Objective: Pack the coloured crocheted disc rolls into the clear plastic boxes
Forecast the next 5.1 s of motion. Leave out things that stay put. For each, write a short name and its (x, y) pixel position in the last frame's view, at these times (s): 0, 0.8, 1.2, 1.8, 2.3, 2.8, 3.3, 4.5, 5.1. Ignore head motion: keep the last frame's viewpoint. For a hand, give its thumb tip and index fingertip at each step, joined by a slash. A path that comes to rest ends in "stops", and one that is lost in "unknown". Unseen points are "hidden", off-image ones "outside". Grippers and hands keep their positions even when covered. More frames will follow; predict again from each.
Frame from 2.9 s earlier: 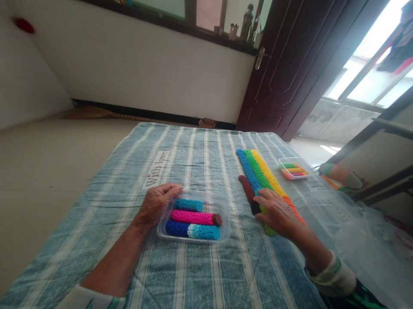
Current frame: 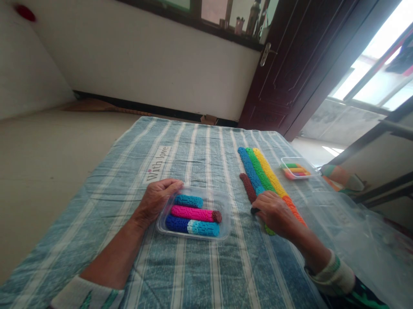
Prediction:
black crocheted disc stack: (254, 210) hidden hidden (203, 205) stops
right hand: (258, 208)/(256, 215) (203, 209)/(206, 212) (197, 210)/(199, 211) (205, 199)/(209, 202) (208, 201)/(209, 204) (220, 194)/(219, 194) (243, 193)/(243, 195) (216, 220)/(222, 224) (209, 223)/(214, 226)

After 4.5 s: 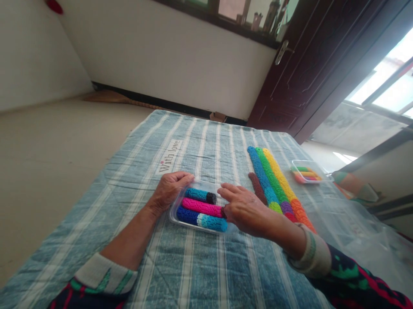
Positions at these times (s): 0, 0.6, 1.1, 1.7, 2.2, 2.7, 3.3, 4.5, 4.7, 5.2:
brown crocheted disc stack: (263, 200) (263, 200) (263, 200) (263, 200) (263, 200) (263, 200) (263, 200) (260, 201) (256, 199) (219, 224)
right hand: (225, 215)/(230, 220) (217, 217)/(221, 220) (207, 219)/(215, 222) (208, 217)/(215, 220) (221, 205)/(227, 210) (257, 186)/(257, 190) (264, 194)/(259, 192) (264, 199)/(262, 203) (255, 200)/(256, 203) (223, 220)/(222, 229)

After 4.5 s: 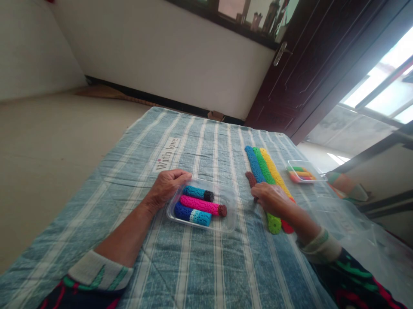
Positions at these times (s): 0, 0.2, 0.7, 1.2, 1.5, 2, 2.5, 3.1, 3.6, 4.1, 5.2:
brown crocheted disc stack: (256, 199) (253, 197) (216, 221) stops
brown crocheted disc stack: (255, 190) (255, 190) (255, 190) (255, 190) (255, 190) (255, 190) (255, 190) (255, 190) (255, 189) (253, 190) (212, 198)
right hand: (260, 197)/(258, 201) (252, 199)/(252, 201) (220, 218)/(218, 226) (225, 210)/(226, 218) (223, 213)/(223, 219) (216, 217)/(218, 222) (254, 185)/(254, 190) (260, 194)/(253, 184) (259, 191)/(255, 188) (256, 191)/(254, 192) (214, 203)/(216, 205)

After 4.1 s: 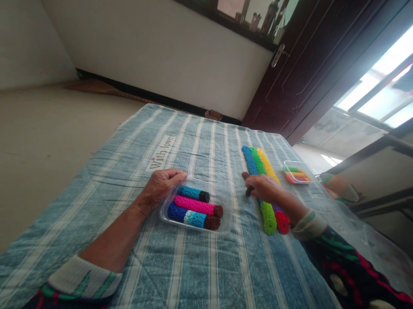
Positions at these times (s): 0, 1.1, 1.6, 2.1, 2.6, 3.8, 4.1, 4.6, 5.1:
brown crocheted disc stack: (249, 191) (207, 199) stops
brown crocheted disc stack: (248, 183) (248, 183) (248, 183) (248, 182) (249, 183) (215, 201) stops
right hand: (252, 192)/(250, 193) (210, 204)/(211, 206) (236, 184)/(238, 193) (252, 183)/(250, 186) (252, 184)/(251, 186) (217, 203)/(218, 205) (223, 198)/(224, 202) stops

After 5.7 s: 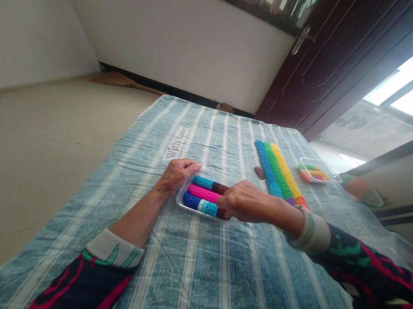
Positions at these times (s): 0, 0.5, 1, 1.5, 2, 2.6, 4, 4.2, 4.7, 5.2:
left hand: (202, 166)/(201, 173) (203, 166)/(200, 173) (202, 166)/(200, 172) (211, 223)/(215, 218) (213, 226)/(221, 216) (216, 224)/(220, 217) (212, 220)/(217, 219) (210, 219)/(216, 217) (206, 197)/(211, 183) (189, 153)/(188, 156)
right hand: (228, 209)/(229, 210) (229, 212)/(228, 213) (228, 213)/(228, 214) (225, 213)/(224, 214) (225, 212)/(222, 214) (226, 212)/(223, 214) (262, 181)/(261, 184) (274, 170)/(273, 175) (262, 176)/(260, 173) (259, 172)/(260, 176)

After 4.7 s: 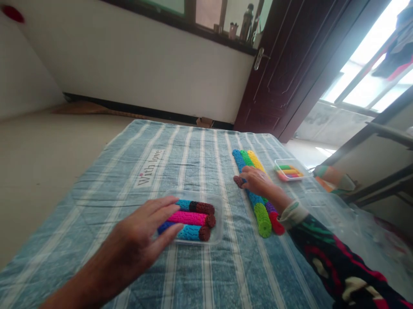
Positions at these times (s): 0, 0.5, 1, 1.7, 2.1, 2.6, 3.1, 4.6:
thin brown crocheted disc stack: (239, 182) (239, 183) (232, 189) (215, 212) (214, 212) (214, 212) (214, 212) hidden
thin brown crocheted disc stack: (236, 179) (236, 179) (236, 179) (236, 179) (236, 179) (236, 179) (238, 180) (208, 237)
left hand: (177, 225)/(183, 208) (164, 179)/(164, 181) (165, 182)/(167, 186) stops
right hand: (244, 186)/(241, 183) (239, 182)/(241, 187) (231, 191)/(232, 191) (209, 206)/(214, 212) (211, 214)/(212, 215) (212, 213)/(211, 214) (238, 180)/(240, 182) (208, 240)/(207, 245)

